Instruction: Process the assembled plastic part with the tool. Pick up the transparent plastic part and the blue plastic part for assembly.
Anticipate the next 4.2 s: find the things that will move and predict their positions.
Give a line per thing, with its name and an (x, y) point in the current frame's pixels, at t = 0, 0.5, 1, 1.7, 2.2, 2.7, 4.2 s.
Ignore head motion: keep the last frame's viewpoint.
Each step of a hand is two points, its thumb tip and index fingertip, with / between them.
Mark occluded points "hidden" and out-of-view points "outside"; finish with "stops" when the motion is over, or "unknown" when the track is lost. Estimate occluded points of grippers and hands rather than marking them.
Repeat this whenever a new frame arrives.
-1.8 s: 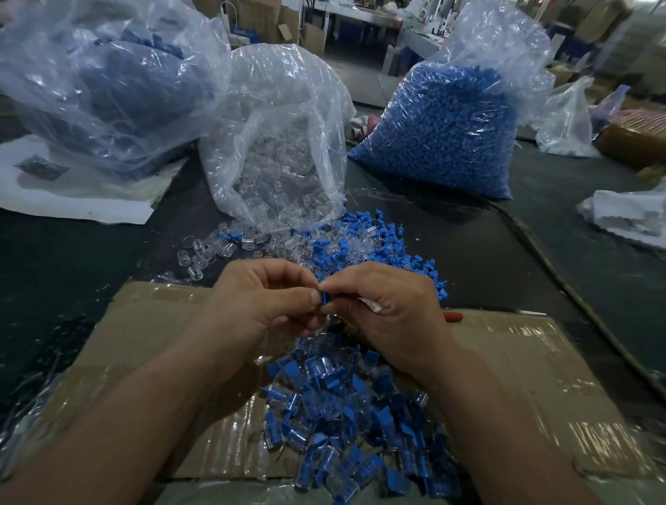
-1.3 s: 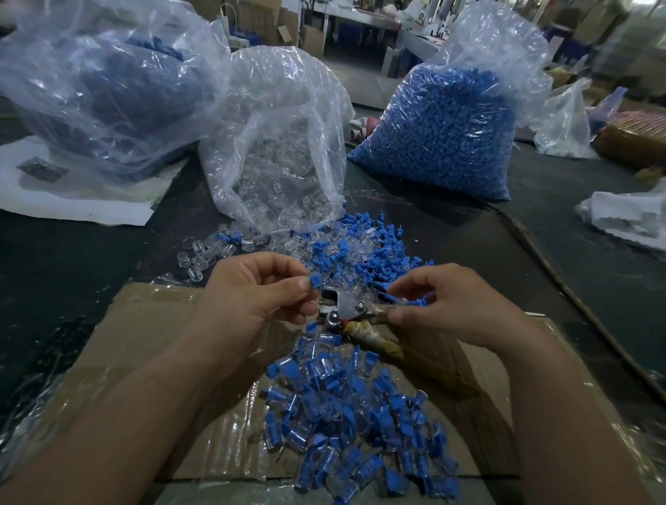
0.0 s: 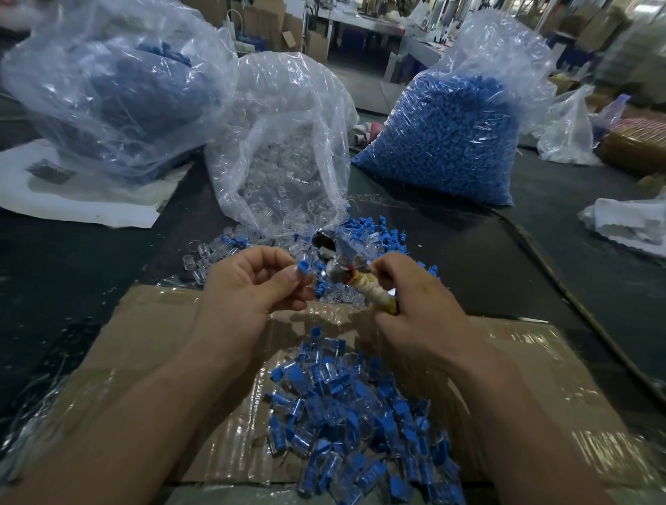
metal pliers with taped handle: (360, 277) (350, 287) (352, 291) (352, 292) (364, 310) (368, 319) (367, 321)
blue and clear plastic assembly: (303, 268) (302, 265) (302, 267) (301, 267) (342, 307) hidden hidden
left hand: (297, 279)/(303, 273) (299, 277)/(301, 268) (299, 278)/(302, 273) (296, 278)/(301, 273) (333, 314)/(340, 298) (332, 303)/(338, 298) (271, 261)/(281, 265)
right hand: (366, 307)/(364, 284) (352, 316)/(355, 296) (349, 320)/(355, 310) (348, 317)/(346, 302) (366, 329)/(357, 303) (359, 350)/(360, 290) (407, 269)/(407, 273)

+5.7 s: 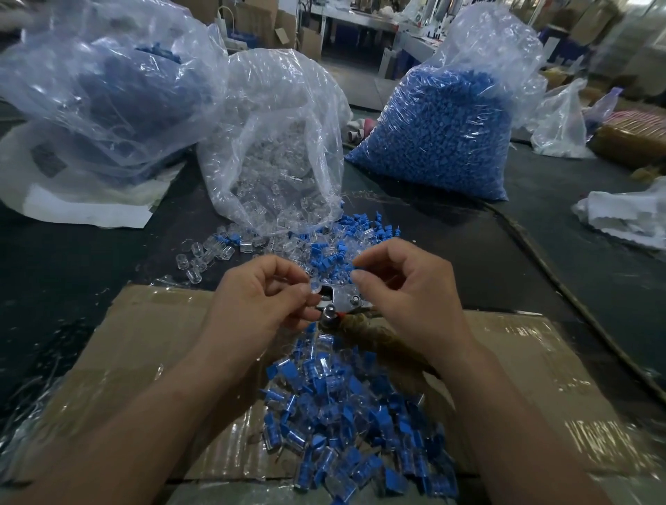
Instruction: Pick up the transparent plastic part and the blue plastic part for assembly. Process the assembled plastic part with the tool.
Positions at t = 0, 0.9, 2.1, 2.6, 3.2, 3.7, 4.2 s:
metal pliers with taped handle: (356, 318) (356, 318) (356, 318) (356, 318) (359, 283) (342, 280) (340, 285)
transparent plastic part: (310, 285) (319, 293) (321, 295) (313, 286) (303, 274) (298, 266) (298, 265)
blue plastic part: (355, 270) (325, 286) (326, 293) (314, 281) (299, 270) (293, 262) (292, 261)
left hand: (306, 287)/(309, 284) (322, 294)/(320, 283) (321, 301)/(318, 294) (308, 291)/(309, 284) (294, 277)/(297, 271) (287, 268)/(290, 264) (287, 270)/(290, 264)
right hand: (346, 274)/(349, 269) (312, 298)/(317, 278) (312, 306)/(315, 271) (380, 362)/(368, 297) (383, 301)/(375, 288) (349, 306)/(348, 283) (344, 313)/(344, 289)

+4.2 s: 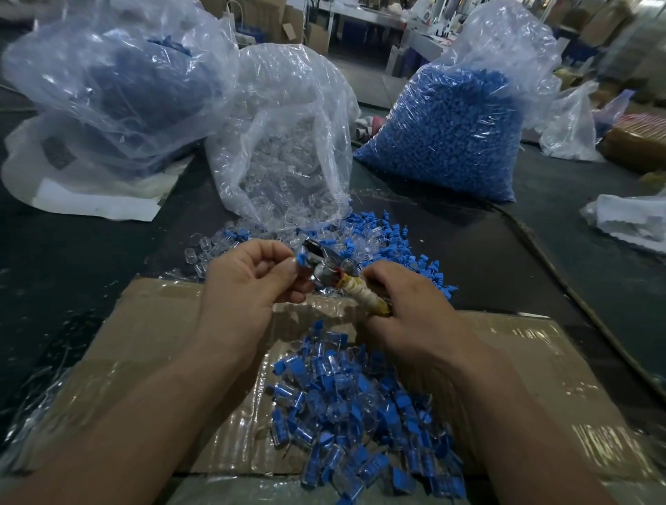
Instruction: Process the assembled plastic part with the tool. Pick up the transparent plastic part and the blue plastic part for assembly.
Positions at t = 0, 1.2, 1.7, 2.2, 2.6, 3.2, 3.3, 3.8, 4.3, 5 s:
metal pliers with taped handle: (352, 283) (369, 291) (367, 311) (370, 318) stops
transparent plastic part: (306, 262) (317, 272) (367, 354) (374, 356) stops
blue plastic part: (301, 258) (320, 269) (376, 356) (374, 348) stops
left hand: (296, 267)/(299, 261) (315, 274)/(316, 269) (371, 367)/(380, 354) (260, 264)/(260, 239) (262, 269)/(264, 266) (316, 288)/(313, 279) (311, 282)/(312, 278) (309, 269)/(317, 261) (307, 278)/(312, 275) (308, 282)/(315, 267)
right hand: (351, 311)/(352, 288) (377, 312)/(367, 284) (363, 342)/(362, 295) (372, 350)/(365, 292) (378, 351)/(367, 292) (415, 271)/(410, 272) (425, 261)/(425, 267) (421, 277)/(419, 281) (416, 282)/(412, 284) (413, 270)/(413, 273)

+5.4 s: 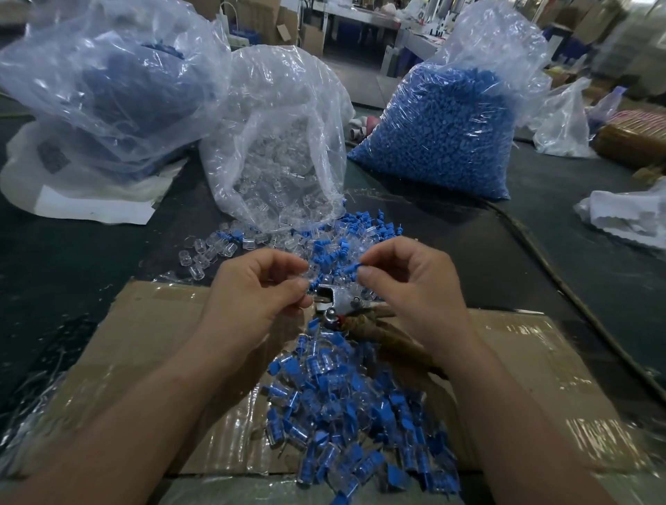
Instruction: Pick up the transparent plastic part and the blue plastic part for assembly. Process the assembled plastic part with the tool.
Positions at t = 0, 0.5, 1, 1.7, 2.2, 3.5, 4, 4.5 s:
metal pliers with taped handle: (362, 318) (362, 318) hidden hidden hidden (363, 315) (370, 289) (351, 278)
transparent plastic part: (309, 275) (314, 281) (316, 284) (317, 290) (322, 293) (308, 279) (306, 273) (302, 265)
blue plastic part: (357, 268) (325, 279) (323, 281) (321, 289) (328, 292) (307, 274) (302, 268) (298, 261)
left hand: (306, 286)/(310, 272) (315, 288)/(316, 275) (320, 289)/(323, 279) (319, 300)/(323, 294) (319, 305)/(329, 294) (302, 285)/(303, 276) (298, 278)/(298, 269) (295, 270)/(295, 263)
right hand: (351, 274)/(354, 267) (321, 283)/(329, 290) (313, 289)/(324, 296) (314, 304)/(310, 272) (321, 304)/(319, 275) (377, 343)/(366, 300) (389, 301)/(383, 284) (346, 296)/(362, 273)

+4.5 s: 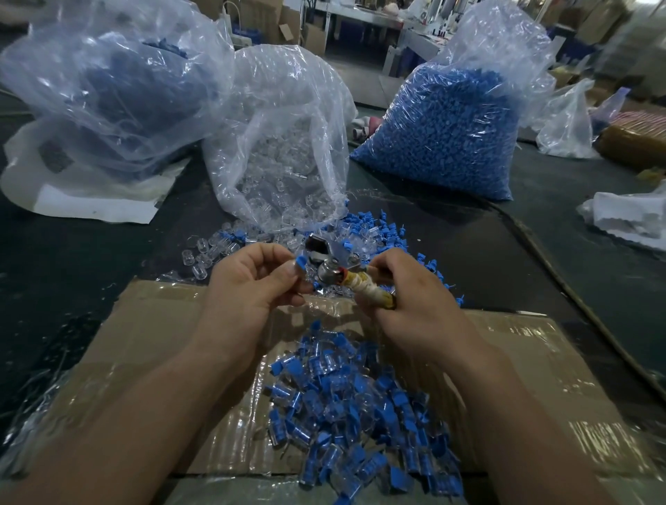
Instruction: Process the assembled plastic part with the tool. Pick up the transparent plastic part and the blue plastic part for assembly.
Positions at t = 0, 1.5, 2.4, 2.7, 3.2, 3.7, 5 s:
metal pliers with taped handle: (354, 279) (347, 285) (368, 318) (363, 321) stops
transparent plastic part: (305, 266) (304, 264) (354, 342) hidden hidden hidden hidden
blue plastic part: (301, 261) (299, 260) (357, 347) hidden hidden hidden hidden
left hand: (297, 270)/(298, 263) (298, 267)/(302, 265) (354, 346)/(363, 339) (338, 309)/(350, 301) (295, 272)/(286, 235) (300, 277)/(300, 266) (321, 283)/(317, 283)
right hand: (348, 297)/(365, 274) (343, 302)/(349, 294) (362, 353)/(356, 298) (366, 349)/(357, 292) (362, 330)/(359, 292) (364, 326)/(361, 293) (320, 300)/(327, 294)

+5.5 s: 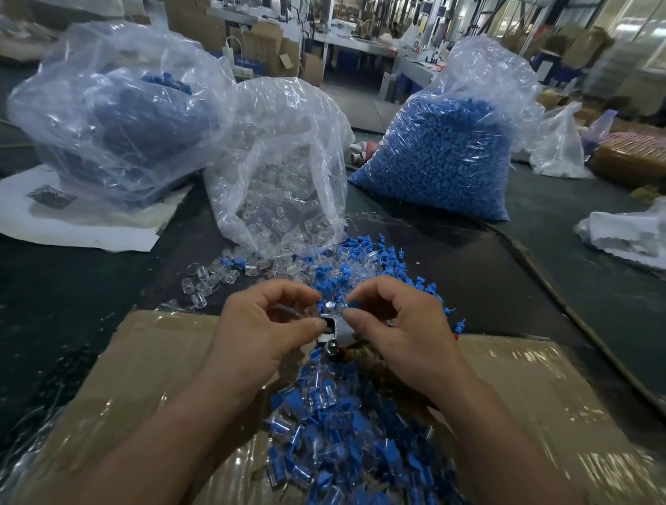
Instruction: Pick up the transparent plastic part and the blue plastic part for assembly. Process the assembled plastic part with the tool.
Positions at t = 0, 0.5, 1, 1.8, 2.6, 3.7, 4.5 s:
metal pliers with taped handle: (349, 339) (349, 339) (349, 339) (349, 339) hidden (366, 350) (370, 326)
transparent plastic part: (317, 314) (316, 303) (322, 311) (327, 316) (327, 321) (314, 312) (309, 304)
blue plastic part: (344, 308) (343, 305) (331, 306) (333, 314) (333, 319) (315, 306) (307, 299)
left hand: (332, 331)/(328, 296) (312, 311)/(318, 291) (325, 323)/(324, 310) (336, 324)/(335, 314) (329, 336)/(327, 320) (312, 318)/(310, 311) (303, 307)/(304, 302)
right hand: (338, 313)/(342, 308) (338, 309)/(339, 307) (332, 309)/(335, 313) (326, 318)/(335, 330) (327, 328)/(319, 295) (388, 390)/(371, 327) (391, 333)/(380, 323)

